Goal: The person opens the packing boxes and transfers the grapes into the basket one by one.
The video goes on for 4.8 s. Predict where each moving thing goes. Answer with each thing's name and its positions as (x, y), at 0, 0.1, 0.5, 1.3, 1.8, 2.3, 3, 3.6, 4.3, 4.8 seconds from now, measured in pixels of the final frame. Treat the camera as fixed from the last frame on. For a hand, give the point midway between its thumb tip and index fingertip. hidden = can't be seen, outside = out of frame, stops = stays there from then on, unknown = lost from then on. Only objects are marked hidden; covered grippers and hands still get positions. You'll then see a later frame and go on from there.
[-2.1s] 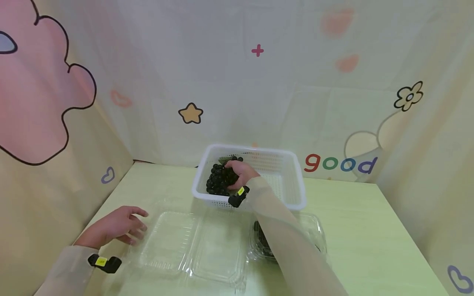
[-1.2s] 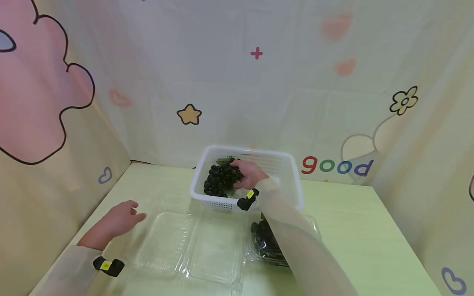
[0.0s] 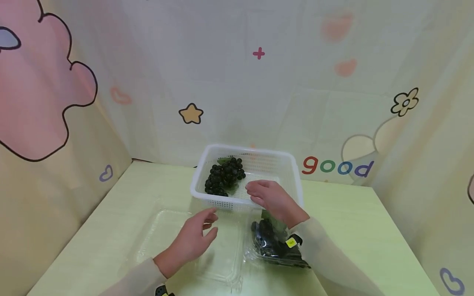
left hand: (221, 214) (226, 217) (238, 224) (247, 233) (248, 232) stops
right hand: (250, 184) (249, 188) (250, 200) (261, 237) (261, 242) (262, 244) (257, 240) (258, 245) (255, 241) (254, 239)

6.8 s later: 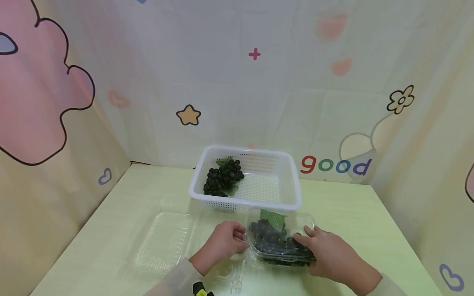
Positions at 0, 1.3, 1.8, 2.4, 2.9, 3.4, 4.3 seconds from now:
clear plastic clamshell box: (283, 238) (302, 241) (314, 236) (313, 231) (310, 230) (317, 227) (333, 221)
bunch of dark grapes with a leaf: (280, 243) (302, 247) (315, 240) (314, 235) (311, 235) (317, 231) (332, 229)
left hand: (249, 233) (274, 246) (291, 245) (292, 243) (289, 243) (295, 238) (307, 229)
right hand: (301, 245) (328, 231) (335, 221) (331, 215) (328, 214) (335, 211) (353, 201)

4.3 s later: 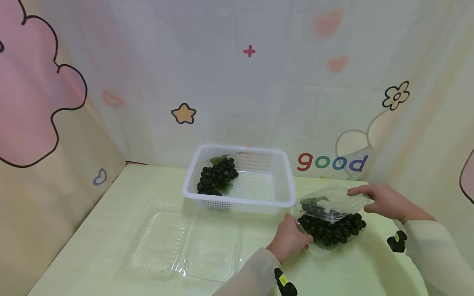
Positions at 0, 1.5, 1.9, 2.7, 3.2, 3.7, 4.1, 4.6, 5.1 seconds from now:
clear plastic clamshell box: (330, 218) (329, 221) (324, 225) (319, 238) (318, 238) (317, 240) (312, 246) (308, 251) (305, 254)
bunch of dark grapes with a leaf: (328, 226) (321, 242) (313, 243) (306, 248) (306, 248) (303, 249) (294, 249) (286, 248) (277, 247)
left hand: (304, 227) (287, 228) (277, 222) (269, 223) (269, 238) (273, 239) (265, 231) (262, 231) (256, 225)
right hand: (349, 198) (354, 182) (353, 194) unknown

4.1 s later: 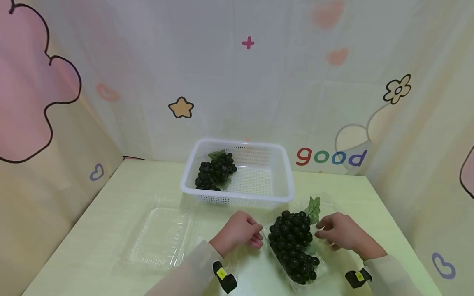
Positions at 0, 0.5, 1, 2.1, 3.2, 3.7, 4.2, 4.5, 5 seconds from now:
clear plastic clamshell box: (310, 240) (306, 245) (303, 248) stops
bunch of dark grapes with a leaf: (293, 243) (284, 242) (275, 241) (271, 242) (269, 240) stops
left hand: (264, 226) (261, 225) (254, 220) (251, 221) stops
right hand: (312, 227) (308, 231) (303, 234) (293, 234) (271, 224) (267, 221) (259, 219) stops

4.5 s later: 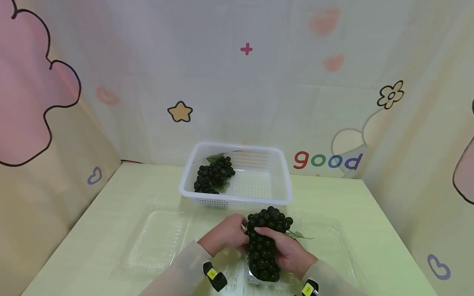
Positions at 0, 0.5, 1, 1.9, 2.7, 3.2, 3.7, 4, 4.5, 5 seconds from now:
bunch of dark grapes with a leaf: (266, 241) (268, 240) (272, 240) (274, 234) (278, 207) (280, 184) (276, 167) (272, 160) (265, 157) (260, 168)
right hand: (255, 223) (258, 224) (262, 224) (266, 220) (271, 195) (273, 174) (269, 157) (265, 151) (257, 150) (252, 159)

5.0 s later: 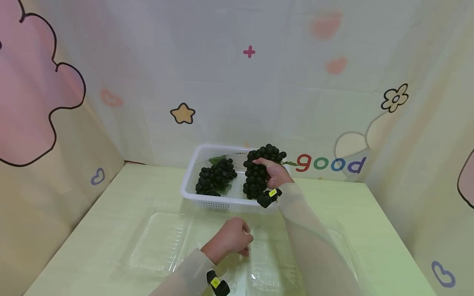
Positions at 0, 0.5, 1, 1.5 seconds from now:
bunch of dark grapes with a leaf: (261, 170) (259, 175) (257, 178) (255, 180)
right hand: (254, 162) (257, 169) (260, 169) (254, 173)

